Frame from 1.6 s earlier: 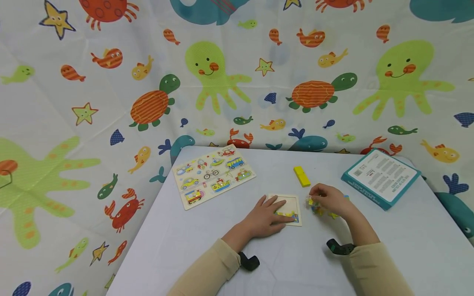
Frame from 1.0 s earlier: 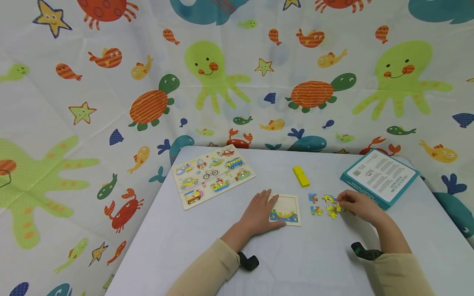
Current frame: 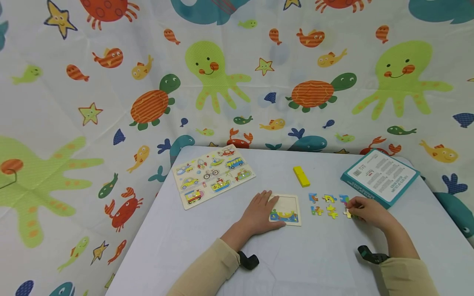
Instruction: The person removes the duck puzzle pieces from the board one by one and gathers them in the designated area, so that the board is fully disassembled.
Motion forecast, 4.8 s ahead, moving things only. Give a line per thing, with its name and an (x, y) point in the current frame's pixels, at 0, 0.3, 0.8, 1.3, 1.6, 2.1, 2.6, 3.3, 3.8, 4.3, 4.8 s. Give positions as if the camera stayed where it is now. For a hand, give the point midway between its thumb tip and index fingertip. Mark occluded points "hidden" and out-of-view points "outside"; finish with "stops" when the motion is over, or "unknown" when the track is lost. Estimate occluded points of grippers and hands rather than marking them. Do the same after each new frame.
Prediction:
blue and green corner jigsaw piece: (274, 216) (274, 216) (274, 216) (274, 216) (274, 216) (273, 216) (273, 216) (274, 214) (274, 213) (291, 210) (310, 215)
right hand: (345, 211) (344, 211) (317, 201) (287, 203) (275, 208) (270, 213) (271, 214) (272, 211) (273, 209) (289, 205) (309, 210)

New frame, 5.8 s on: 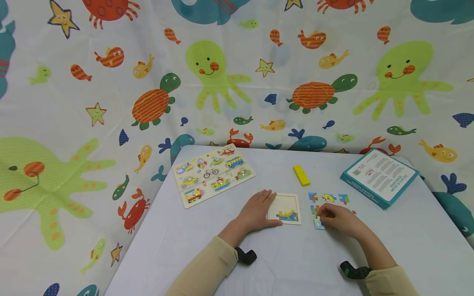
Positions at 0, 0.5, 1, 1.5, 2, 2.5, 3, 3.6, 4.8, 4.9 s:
yellow jigsaw piece with blue edge: (284, 216) (284, 216) (284, 216) (284, 216) (285, 217) (284, 217) (283, 216) (284, 215) (295, 210) (301, 210)
right hand: (316, 219) (315, 217) (300, 210) (284, 209) (279, 212) (278, 214) (279, 215) (280, 213) (293, 207) (298, 206)

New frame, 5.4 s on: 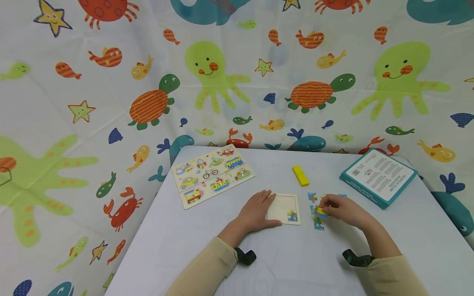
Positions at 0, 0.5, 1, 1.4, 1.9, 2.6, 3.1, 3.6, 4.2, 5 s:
yellow jigsaw piece with blue edge: (321, 212) (334, 220) (337, 226) stops
right hand: (317, 209) (330, 216) (333, 223) (333, 223) (325, 215) (296, 206) (288, 208) (286, 212) stops

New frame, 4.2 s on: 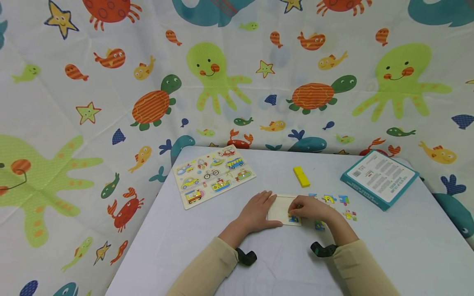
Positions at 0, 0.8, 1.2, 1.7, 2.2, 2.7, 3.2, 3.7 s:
blue and yellow corner jigsaw piece: (293, 218) (293, 218) (293, 217) (303, 212) (328, 214) (348, 223) (357, 230) (357, 230)
right hand: (286, 214) (288, 212) (288, 212) (300, 207) (323, 209) (343, 217) (352, 224) (350, 225)

